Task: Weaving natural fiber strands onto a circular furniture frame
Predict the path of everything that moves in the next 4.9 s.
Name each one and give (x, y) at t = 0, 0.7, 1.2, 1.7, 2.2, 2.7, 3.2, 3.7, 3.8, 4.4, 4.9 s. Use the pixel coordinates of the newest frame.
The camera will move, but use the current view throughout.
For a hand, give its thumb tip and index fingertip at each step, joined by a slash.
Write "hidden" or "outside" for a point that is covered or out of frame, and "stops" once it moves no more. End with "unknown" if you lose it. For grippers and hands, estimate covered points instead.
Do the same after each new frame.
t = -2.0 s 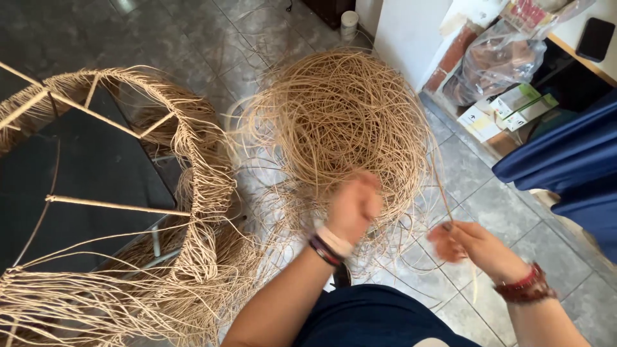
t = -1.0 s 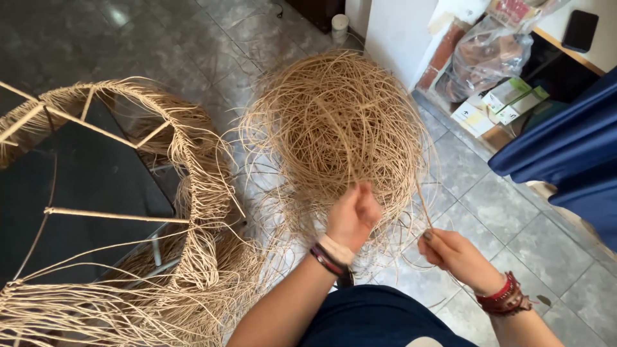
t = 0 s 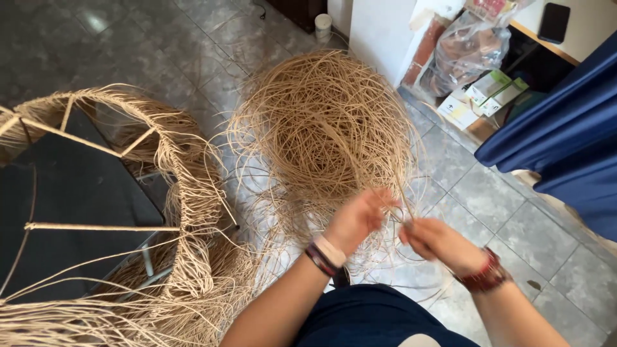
long tan fiber strand: (405, 207) (404, 216) (407, 175) (371, 198) (365, 197) (361, 188) (283, 222) (201, 284) (177, 297) (121, 344) (80, 328)
left hand: (381, 204)/(392, 201) (349, 183)/(361, 193) (394, 243)/(399, 237) (369, 189)/(380, 180) (342, 189)/(348, 198) (298, 207)/(295, 210) (253, 269)/(257, 263) (181, 332)/(182, 328) outside outside outside
right hand: (404, 225)/(410, 246) (406, 229)/(399, 245) (395, 186)/(385, 203) (372, 218)/(378, 242) (399, 214)/(391, 214) (436, 189)/(432, 195) (327, 207)/(322, 202) (237, 253)/(243, 250) (228, 243)/(238, 241) (143, 310)/(156, 304) (87, 317)/(91, 320)

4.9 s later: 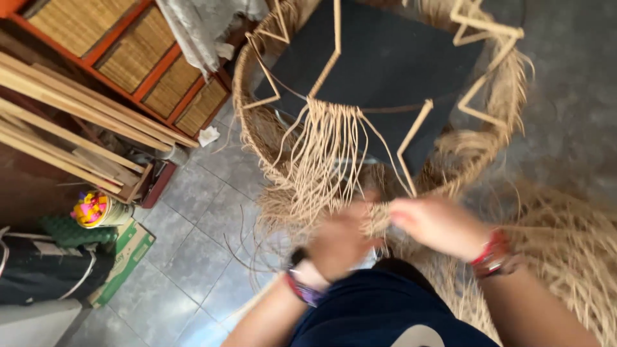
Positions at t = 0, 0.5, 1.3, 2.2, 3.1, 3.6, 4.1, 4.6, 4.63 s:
long tan fiber strand: (379, 205) (407, 178) (394, 158) (379, 119) (412, 121) (399, 134) (399, 137) (394, 138) (393, 139)
left hand: (357, 225)/(346, 217) (419, 193)/(401, 169) (371, 171)/(374, 167) (387, 131)/(373, 112) (404, 115)/(397, 117) (400, 162)/(401, 170) (418, 178)/(422, 182) (411, 167)/(415, 174) (412, 178)/(415, 186)
right hand: (402, 217)/(390, 213) (412, 186)/(405, 189) (434, 147)/(424, 151) (392, 110)/(388, 106) (419, 127)/(414, 122) (409, 137)/(404, 136) (404, 139)/(400, 143) (395, 139)/(391, 145) (395, 140)/(391, 145)

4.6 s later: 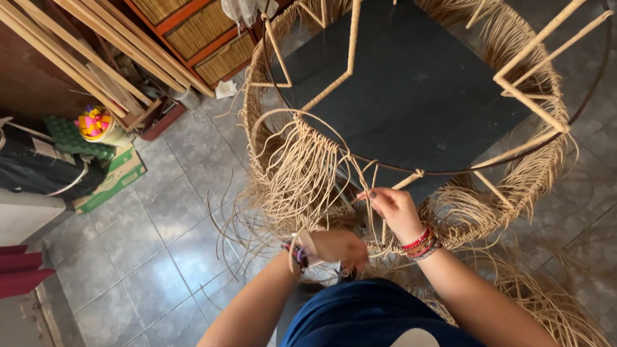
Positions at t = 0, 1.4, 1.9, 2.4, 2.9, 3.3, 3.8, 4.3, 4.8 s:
long tan fiber strand: (367, 191) (359, 184) (356, 183) (354, 182) (356, 185) (357, 183) (371, 172) (369, 154) (365, 156)
left hand: (367, 240)/(368, 248) (366, 215)/(368, 217) (358, 222)/(363, 233) (356, 201)/(361, 214) (341, 241)/(335, 253) (347, 219)/(343, 211) (368, 173)/(365, 172) (364, 135)/(366, 136) (357, 115)/(359, 118)
right hand: (369, 192)/(362, 195) (358, 192)/(350, 188) (359, 192)/(350, 189) (357, 191)/(345, 187) (357, 190)/(342, 185) (360, 193)/(346, 185) (381, 187)/(375, 172) (376, 179)/(365, 179) (373, 195)/(363, 196)

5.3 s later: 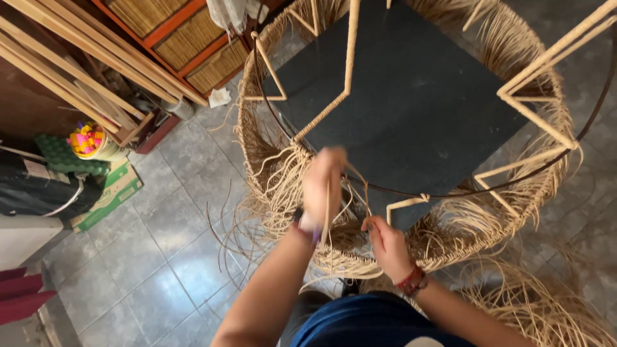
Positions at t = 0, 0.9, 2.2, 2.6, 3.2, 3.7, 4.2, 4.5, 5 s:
long tan fiber strand: (365, 193) (337, 208) hidden hidden hidden hidden hidden hidden hidden
left hand: (340, 159)/(349, 160) (309, 245)/(327, 219) outside outside outside outside outside outside outside
right hand: (372, 228)/(362, 228) (351, 181)/(347, 172) outside outside outside outside outside outside outside

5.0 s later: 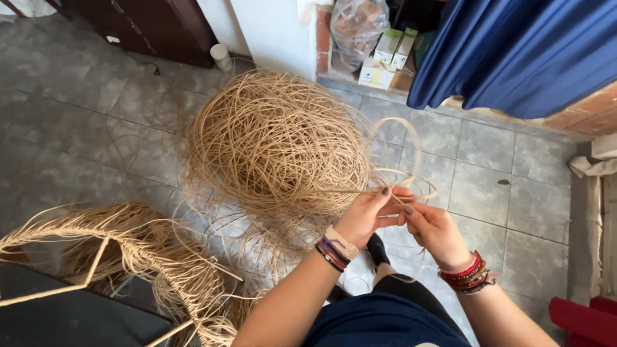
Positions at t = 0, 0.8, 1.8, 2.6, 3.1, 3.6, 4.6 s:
long tan fiber strand: (393, 196) (409, 159) (400, 136) (355, 158) (335, 153) (337, 153) (380, 169)
left hand: (391, 189)/(408, 191) (368, 147)/(370, 149) (382, 142)/(394, 146) (324, 180)/(329, 189) (343, 177)/(338, 173) (335, 182)/(334, 171) (378, 193)/(379, 186)
right hand: (409, 207)/(400, 224) (427, 149)/(425, 154) (416, 133)/(408, 130) (387, 131)/(377, 124) (371, 159)/(365, 174) (382, 184)/(378, 187) (363, 135)/(354, 146)

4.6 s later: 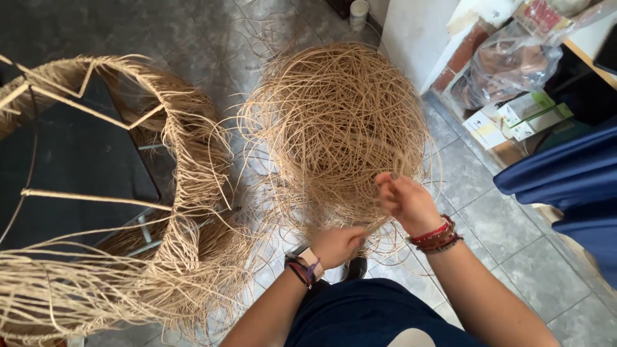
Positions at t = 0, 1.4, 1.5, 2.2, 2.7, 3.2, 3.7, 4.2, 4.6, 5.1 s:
long tan fiber strand: (380, 222) (392, 196) (402, 223) (398, 202) (385, 207) (421, 233) (396, 208) (344, 208) (283, 209) (200, 235)
left hand: (360, 240)/(368, 235) (400, 222)/(409, 235) (406, 238)/(416, 245) (398, 201)/(412, 199) (385, 197)/(407, 196) (424, 259)/(413, 242) (339, 220)/(332, 202) (289, 241)/(281, 228) (233, 252)/(231, 240) (151, 288)/(150, 286)
right hand: (391, 181)/(374, 183) (403, 199)/(393, 179) (402, 182)/(384, 177) (404, 228)/(390, 239) (395, 230)/(381, 245) (416, 236)/(411, 239) (467, 224)/(461, 225) (409, 204)/(407, 206) (337, 191)/(338, 191) (248, 202)/(251, 201)

